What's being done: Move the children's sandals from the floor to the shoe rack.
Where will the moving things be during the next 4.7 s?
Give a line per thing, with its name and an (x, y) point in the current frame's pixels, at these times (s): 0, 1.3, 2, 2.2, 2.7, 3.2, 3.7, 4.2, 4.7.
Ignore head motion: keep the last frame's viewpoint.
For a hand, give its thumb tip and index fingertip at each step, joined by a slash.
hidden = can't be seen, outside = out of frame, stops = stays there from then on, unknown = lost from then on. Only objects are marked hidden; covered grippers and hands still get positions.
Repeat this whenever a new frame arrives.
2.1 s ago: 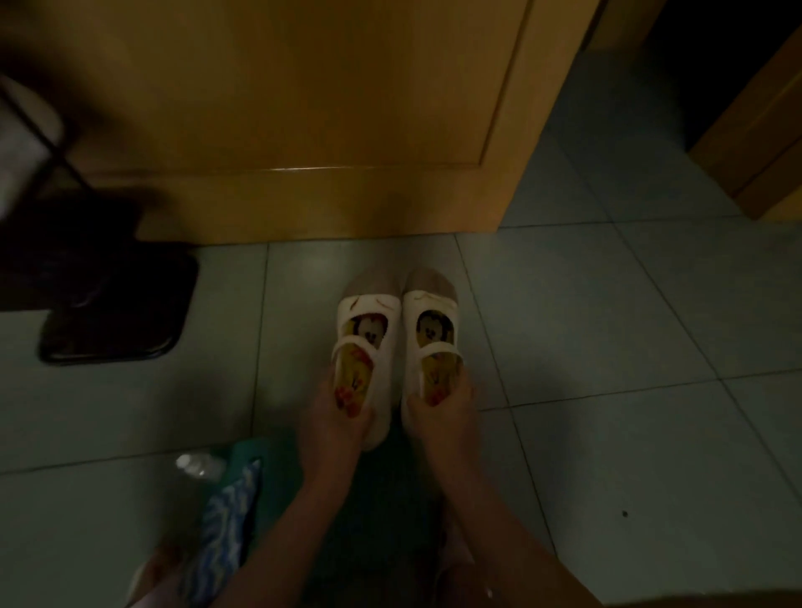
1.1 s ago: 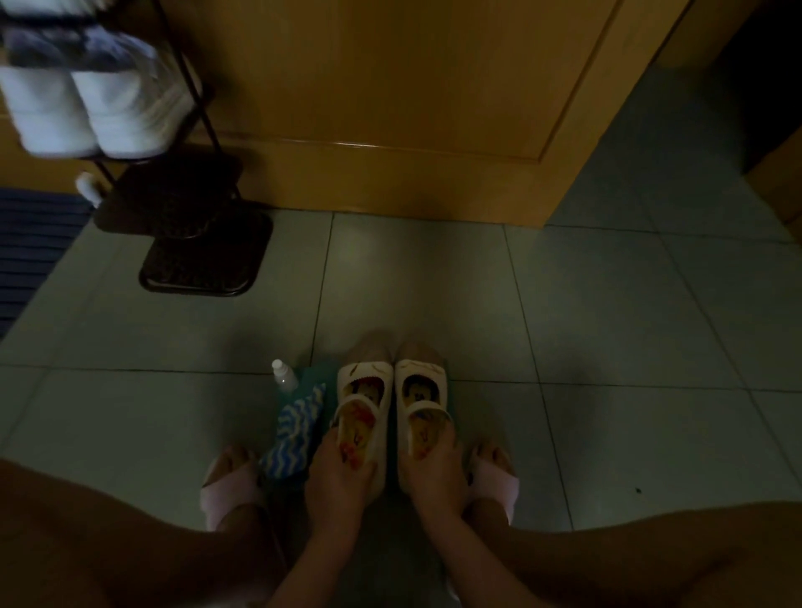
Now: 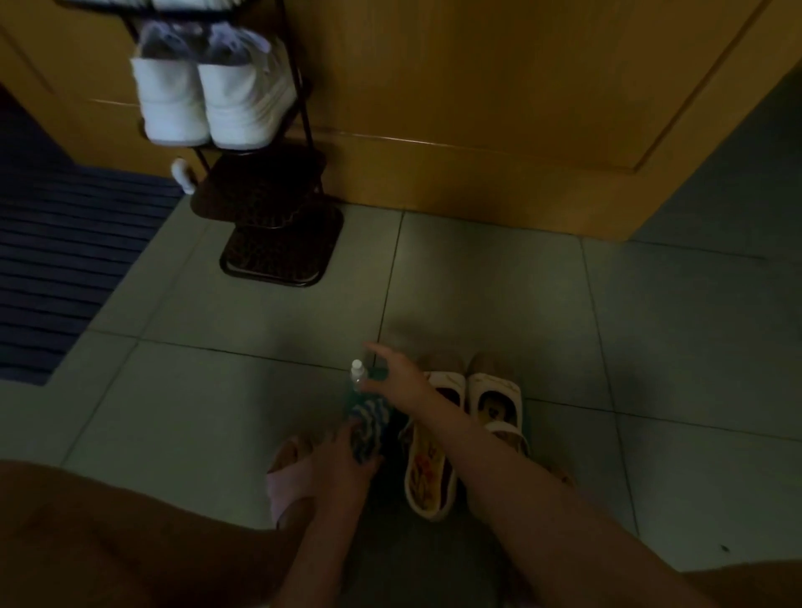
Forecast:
blue and white zigzag cloth: (368, 426) (377, 362) (378, 369) (377, 370) (378, 371) (380, 371) (383, 373) (379, 371) (325, 349)
small clear spray bottle: (360, 375) (451, 342) (457, 341) (465, 343) (511, 342) (528, 354) (498, 351) (537, 363) (384, 355)
left hand: (385, 453)/(362, 423) (378, 362)/(373, 364) (380, 368)/(379, 369) (380, 368)/(380, 369) (379, 370)/(371, 366) (384, 371)/(384, 372) (387, 374)/(384, 376) (383, 372)/(384, 377) (330, 352)/(331, 358)
right hand: (358, 384)/(366, 344) (427, 336)/(445, 363) (439, 335)/(458, 360) (444, 337)/(462, 365) (493, 337)/(510, 364) (507, 346)/(523, 379) (480, 348)/(503, 373) (521, 354)/(531, 389) (376, 367)/(376, 357)

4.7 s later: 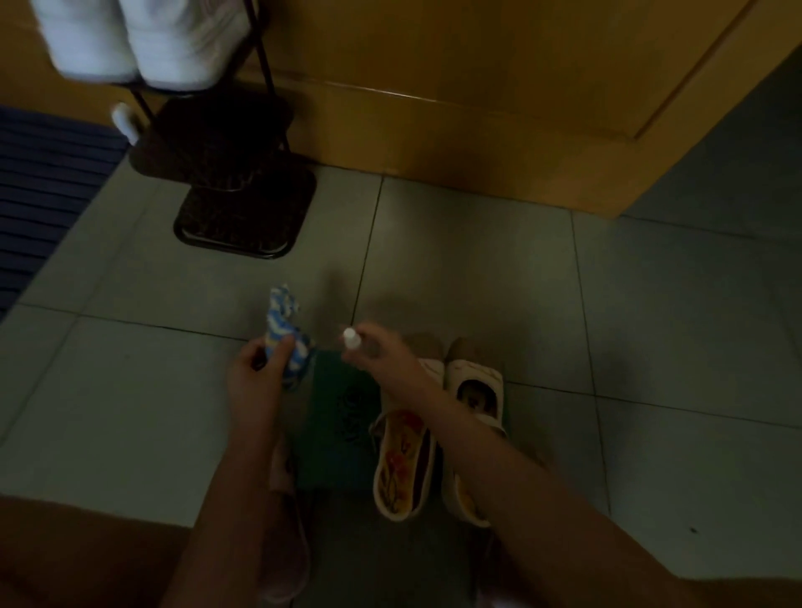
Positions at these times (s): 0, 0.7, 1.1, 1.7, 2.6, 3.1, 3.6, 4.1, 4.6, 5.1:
white strap sandal with brown toe: (475, 407) (475, 407) (475, 407) (488, 428) stops
blue and white zigzag cloth: (287, 333) (330, 302) (505, 330) (465, 350) (504, 378) (461, 343) (471, 347) (477, 348) (502, 350) (495, 358)
small clear spray bottle: (355, 341) (353, 375) stops
left hand: (290, 339)/(293, 345) (336, 308)/(336, 322) (496, 342)/(484, 320) (474, 401)/(456, 388) (452, 393)/(453, 382) stops
right hand: (345, 355)/(346, 343) (389, 324)/(381, 300) (509, 314)/(504, 315) (460, 340)/(456, 319) (503, 397)/(500, 378) (480, 367)/(464, 347) (473, 371)/(466, 358) (459, 361)/(460, 346) (493, 346)/(503, 330) (495, 378)/(503, 378)

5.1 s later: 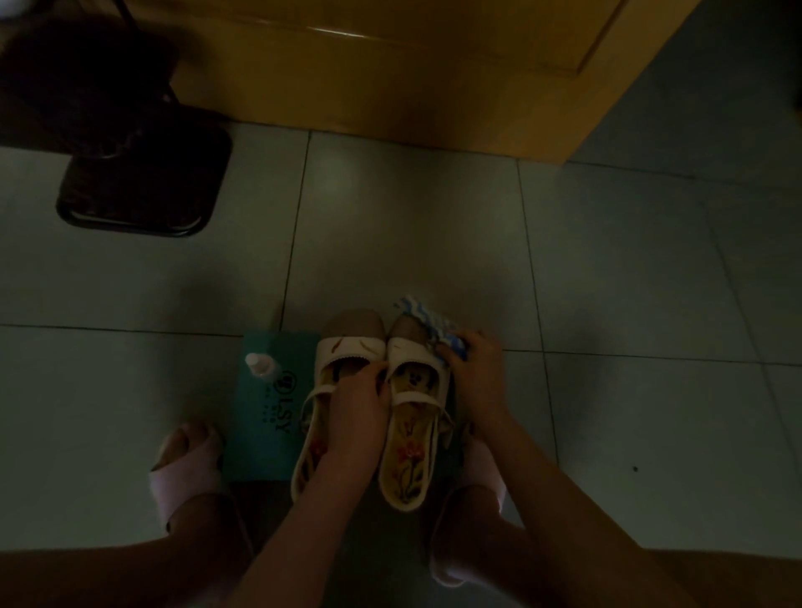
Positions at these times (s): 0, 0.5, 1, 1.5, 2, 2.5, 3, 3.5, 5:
white strap sandal with brown toe: (414, 410) (414, 411) (417, 418) (414, 417) (420, 425) (419, 426) (414, 430) (420, 424) (441, 435)
blue and white zigzag cloth: (435, 327) (423, 311) (453, 365) (423, 330) (473, 344) (441, 312) (385, 337) (373, 345) (427, 359)
left hand: (388, 373)/(388, 354) (390, 374)/(389, 355) (394, 376)/(395, 362) (396, 375)/(396, 360) (396, 385)/(397, 362) (392, 371)/(397, 360) (378, 316)/(379, 311) (369, 318)/(369, 307) (426, 390)/(435, 359)
right hand: (436, 348)/(444, 346) (424, 325)/(430, 313) (447, 392)/(442, 402) (415, 339)/(423, 323) (473, 345)/(479, 354) (444, 318)/(441, 315) (394, 363)/(439, 337) (404, 410)/(449, 370) (429, 423)/(462, 384)

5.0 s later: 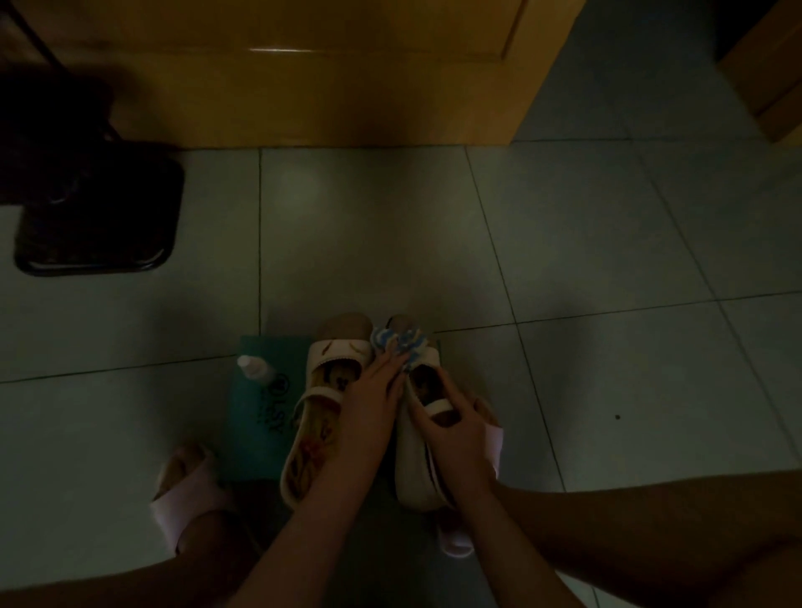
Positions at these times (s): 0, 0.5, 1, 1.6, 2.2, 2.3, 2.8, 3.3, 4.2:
blue and white zigzag cloth: (400, 345) (401, 396) (435, 325) (406, 340) (391, 420) (392, 424) (393, 460) (393, 510) (320, 407)
left hand: (403, 373)/(408, 343) (407, 425)/(421, 394) (427, 326)/(447, 312) (406, 373)/(417, 347) (400, 458)/(413, 422) (403, 464)/(416, 427) (409, 507)/(414, 467) (405, 533)/(403, 493) (332, 407)/(327, 377)
right hand: (410, 403)/(437, 363) (412, 401)/(441, 363) (411, 401)/(438, 366) (409, 402)/(434, 370) (407, 404)/(432, 370) (404, 403)/(430, 369) (404, 405)/(430, 372) (404, 403)/(432, 370) (393, 391)/(426, 369)

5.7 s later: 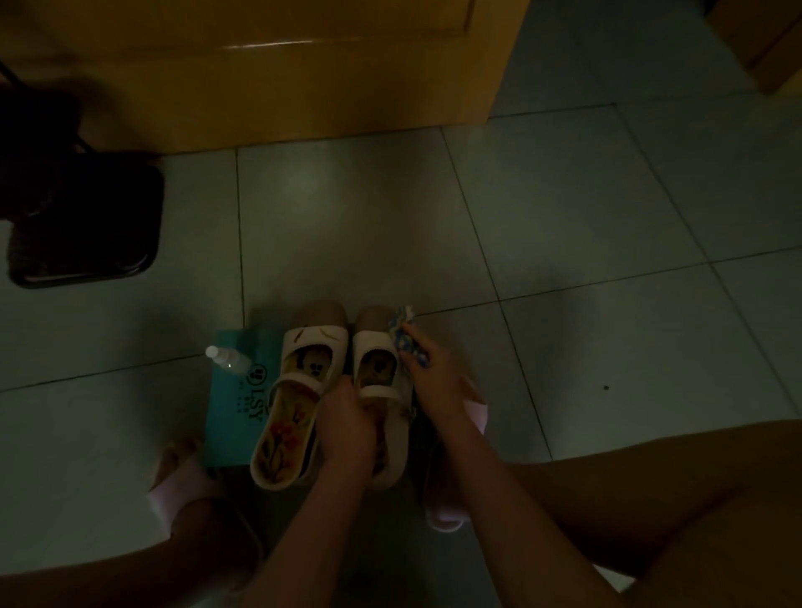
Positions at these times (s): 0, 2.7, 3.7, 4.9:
blue and white zigzag cloth: (407, 340) (426, 454) (333, 293) (326, 349)
left hand: (372, 396)/(364, 389) (375, 391)/(358, 384) (342, 377)/(282, 356) (315, 376)/(290, 361)
right hand: (401, 354)/(402, 323) (412, 474)/(412, 447) (334, 299)/(324, 278) (335, 354)/(326, 342)

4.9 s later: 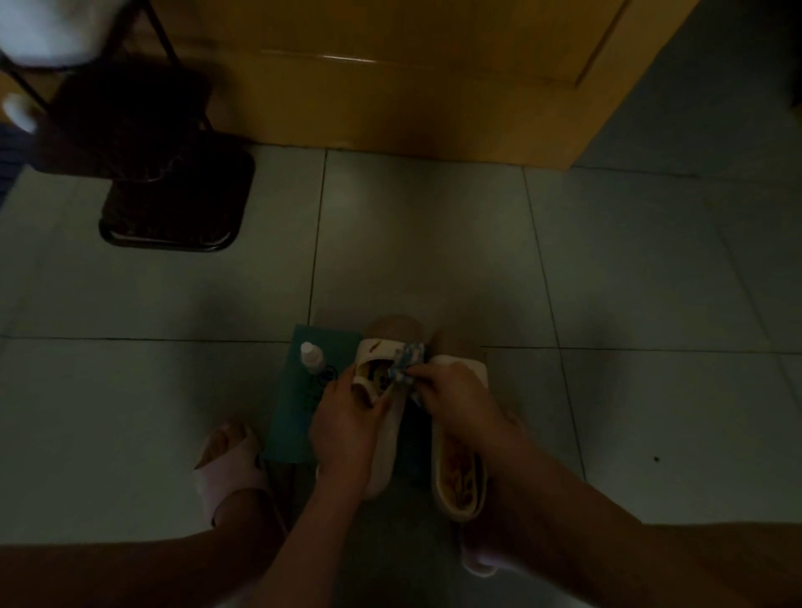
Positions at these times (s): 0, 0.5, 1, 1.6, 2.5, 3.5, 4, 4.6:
white strap sandal with brown toe: (381, 404) (379, 399) (379, 403) (371, 401) (367, 398) (369, 410) (355, 447) (371, 401)
blue and white zigzag cloth: (405, 366) (387, 327) (411, 344) (392, 322) (383, 434) (413, 470) (332, 385) (289, 374)
left hand: (390, 391)/(365, 370) (389, 394)/(356, 364) (389, 392)/(361, 367) (378, 395)/(351, 369) (366, 399)/(344, 375) (375, 387)/(359, 381) (345, 349)/(346, 353) (287, 341)/(288, 345)
right hand: (415, 374)/(404, 359) (381, 334)/(379, 315) (419, 357)/(409, 342) (391, 333)/(385, 305) (388, 455)/(375, 426) (425, 475)/(419, 450) (338, 381)/(337, 347) (329, 400)/(391, 345)

